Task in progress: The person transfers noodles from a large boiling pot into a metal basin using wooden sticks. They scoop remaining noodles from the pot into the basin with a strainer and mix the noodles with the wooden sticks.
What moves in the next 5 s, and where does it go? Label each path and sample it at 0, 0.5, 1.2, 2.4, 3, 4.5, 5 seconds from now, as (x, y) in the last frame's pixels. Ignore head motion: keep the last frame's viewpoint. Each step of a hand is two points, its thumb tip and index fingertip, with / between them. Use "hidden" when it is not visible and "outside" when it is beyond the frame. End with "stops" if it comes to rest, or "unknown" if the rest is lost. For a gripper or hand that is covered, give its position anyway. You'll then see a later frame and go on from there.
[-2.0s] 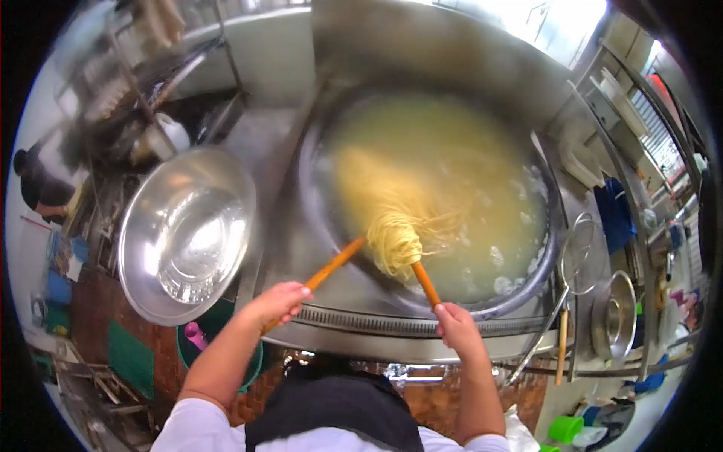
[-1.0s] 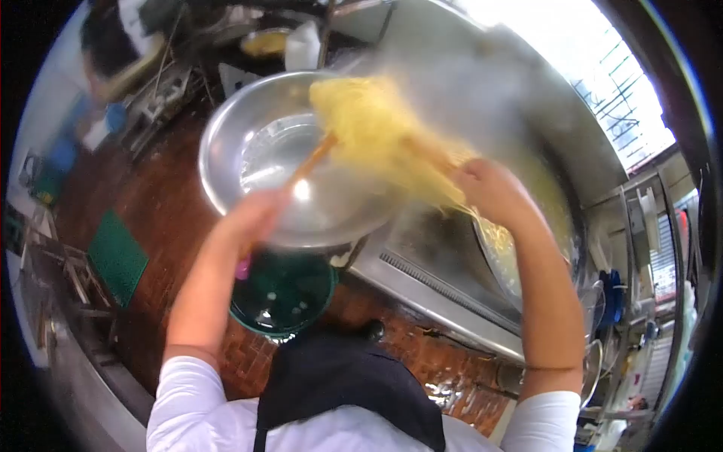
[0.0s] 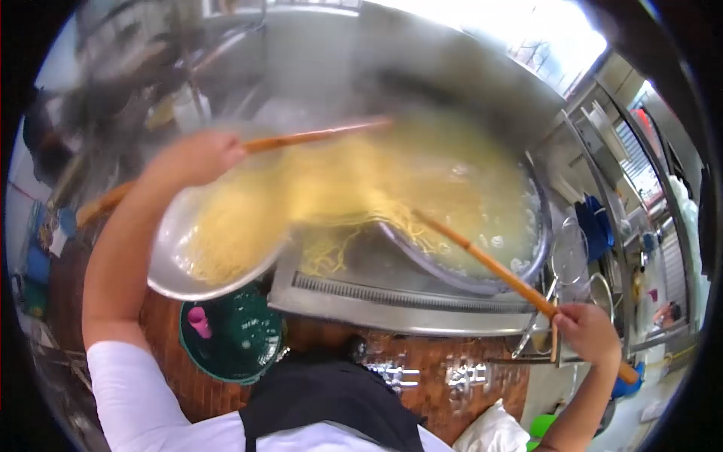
long wooden stick: (254, 146) (279, 176) (283, 281) (207, 165) (269, 158) (93, 272) (271, 126)
long wooden stick: (514, 282) (446, 235) (403, 236) (514, 284) (446, 239) (319, 223) (556, 288)
mass of yellow noodles: (299, 198) (358, 191) (322, 190) (269, 212) (348, 199) (221, 225) (285, 200)
left hand: (238, 151)/(227, 151) (355, 188)/(347, 183) (300, 232)/(308, 242) (184, 179)/(186, 175) (348, 176)/(342, 173) (76, 309)/(73, 299) (261, 133)/(257, 130)
right hand: (559, 316)/(561, 312) (458, 245)/(457, 249) (426, 261)/(425, 260) (552, 322)/(554, 322) (457, 249)/(457, 254) (357, 226)/(367, 227) (577, 306)/(577, 309)

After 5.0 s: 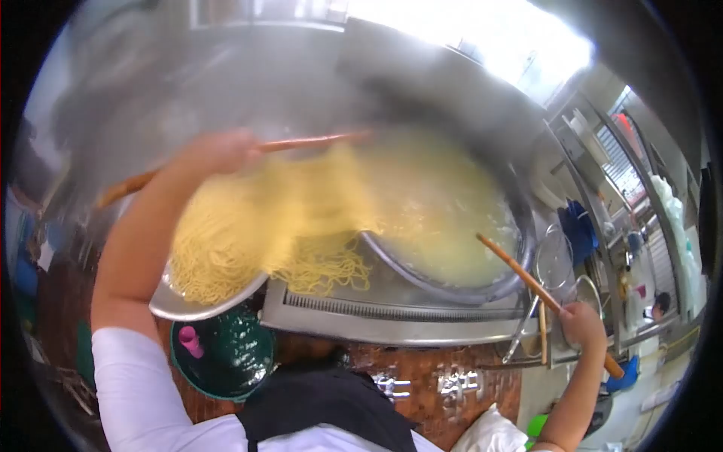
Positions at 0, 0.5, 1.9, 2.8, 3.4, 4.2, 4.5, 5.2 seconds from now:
long wooden stick: (262, 147) (296, 207) (159, 275) (80, 218) (254, 160) (347, 249) (287, 234) (92, 334)
long wooden stick: (542, 294) (458, 261) (209, 241) (420, 254) (464, 276) (426, 257) (395, 222) (312, 222)
mass of yellow noodles: (277, 220) (309, 199) (197, 244) (230, 249) (312, 232) (301, 220) (288, 219) (250, 231)
left hand: (252, 154)/(247, 150) (363, 216)/(360, 213) (159, 287)/(166, 290) (45, 261)/(44, 237) (337, 163)/(332, 162) (340, 261)/(339, 260) (272, 253)/(279, 251) (76, 367)/(72, 351)
right hand: (563, 309)/(563, 312) (466, 271)/(467, 272) (223, 249)/(238, 236) (502, 293)/(501, 292) (487, 291)/(487, 294) (444, 278)/(440, 278) (422, 240)/(423, 246) (331, 225)/(355, 223)

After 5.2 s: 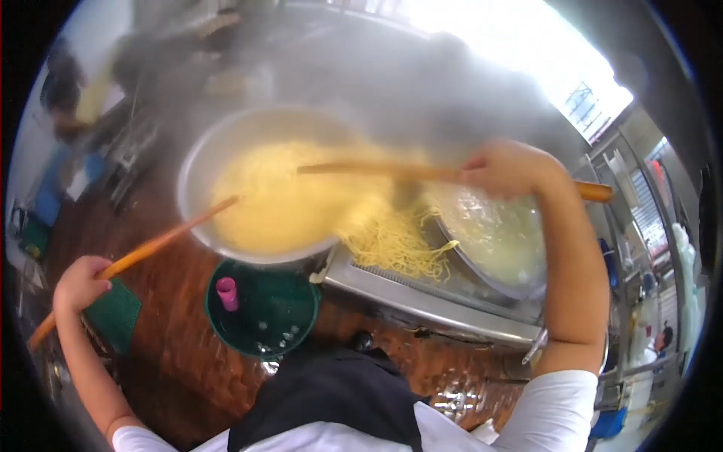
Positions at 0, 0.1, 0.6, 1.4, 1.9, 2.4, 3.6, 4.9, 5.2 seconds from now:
long wooden stick: (141, 253) (134, 236) (376, 126) (434, 190) (406, 209) (241, 200) (295, 285) (180, 250) (157, 239)
long wooden stick: (446, 175) (480, 186) (578, 289) (485, 240) (506, 226) (414, 159) (409, 281) (395, 209) (431, 258)
mass of yellow noodles: (305, 201) (305, 201) (305, 201) (388, 202) (367, 186) (310, 195) (326, 194) (285, 188) (287, 188)
left hand: (108, 285)/(108, 267) (102, 274)/(102, 259) (361, 123)/(352, 120) (428, 193)/(420, 190) (396, 210)/(395, 217) (224, 218)/(225, 219) (255, 325)/(251, 316) (146, 281)/(147, 278) (131, 271)/(131, 266)
right hand: (466, 178)/(474, 184) (514, 194)/(519, 200) (586, 297)/(590, 302) (497, 261)/(496, 266) (523, 239)/(521, 244) (436, 162)/(444, 169) (422, 315)/(414, 322) (427, 228)/(434, 230) (505, 295)/(502, 292)

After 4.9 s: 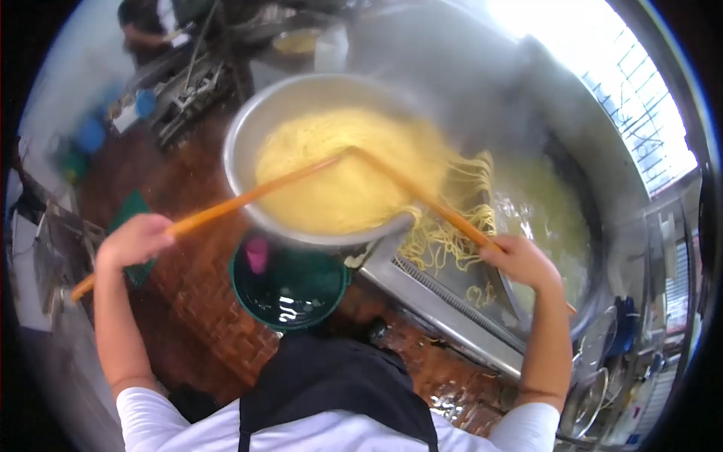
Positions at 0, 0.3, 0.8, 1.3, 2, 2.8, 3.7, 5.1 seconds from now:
long wooden stick: (215, 211) (190, 197) (236, 181) (247, 229) (197, 209) (214, 253) (434, 325) (528, 373)
long wooden stick: (458, 221) (478, 280) (456, 296) (454, 203) (472, 193) (511, 195) (522, 354) (537, 371)
left hand: (170, 239)/(172, 235) (156, 226)/(157, 220) (204, 200)/(204, 187) (202, 264)/(198, 249) (163, 253)/(166, 252) (165, 295)/(171, 281) (369, 335)/(370, 329) (528, 381)/(531, 366)
right hand: (486, 254)/(491, 256) (536, 343)/(533, 338) (475, 356)/(470, 354) (456, 211)/(451, 215) (492, 211)/(501, 206) (547, 218)/(553, 200) (501, 424)/(498, 421) (544, 390)/(537, 391)

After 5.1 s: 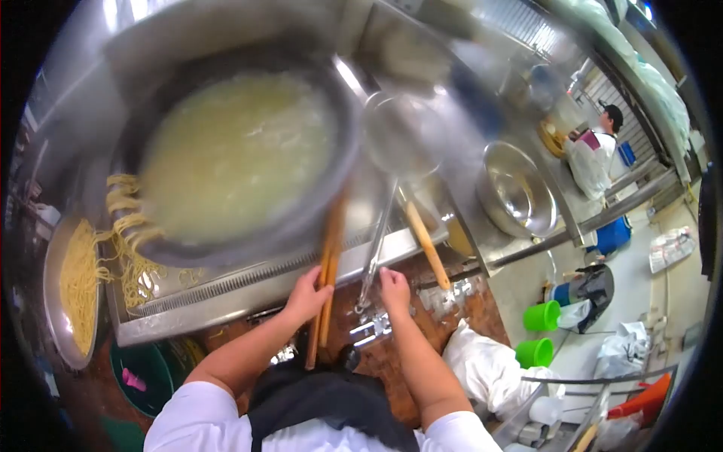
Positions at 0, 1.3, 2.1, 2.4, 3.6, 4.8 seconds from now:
long wooden stick: (323, 277) (352, 259) stops
wire strainer with long metal handle: (392, 190) (483, 149) (375, 73) (339, 101) (172, 209) (115, 229)
left hand: (330, 285)/(322, 265) (268, 367)/(256, 356) (131, 421)/(136, 415) (199, 442)/(200, 449) (169, 404)/(173, 410) (138, 269)/(148, 272)
right hand: (381, 266)/(383, 270) (453, 260)/(456, 261) (317, 196)/(331, 193) (329, 155)/(342, 152) (181, 246)/(183, 246) (122, 309)/(127, 305)

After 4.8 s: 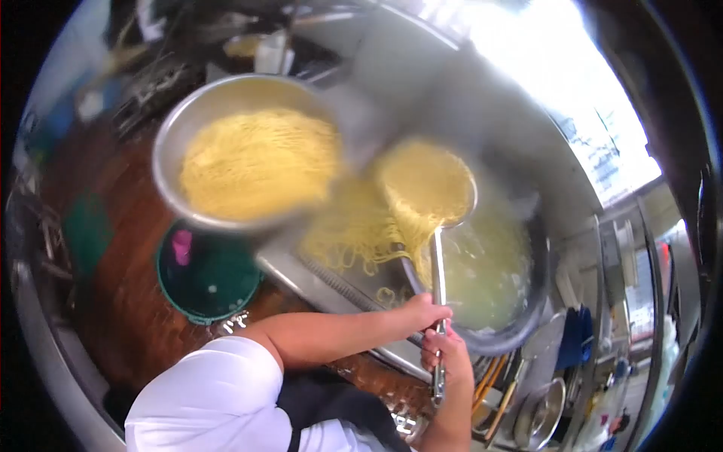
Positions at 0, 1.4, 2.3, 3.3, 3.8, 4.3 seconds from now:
wire strainer with long metal handle: (437, 243) (524, 259) (476, 311) (437, 279) (360, 198) (424, 156)
left hand: (450, 310)/(445, 314) (215, 309)/(212, 312) (244, 319)/(238, 325) (210, 326)/(209, 333) (208, 339)/(205, 343) (207, 338)/(205, 344)
right hand: (430, 331)/(436, 332) (482, 338)/(489, 337) (478, 354)/(480, 357) (442, 362)/(433, 356) (376, 307)/(375, 296) (429, 285)/(448, 269)

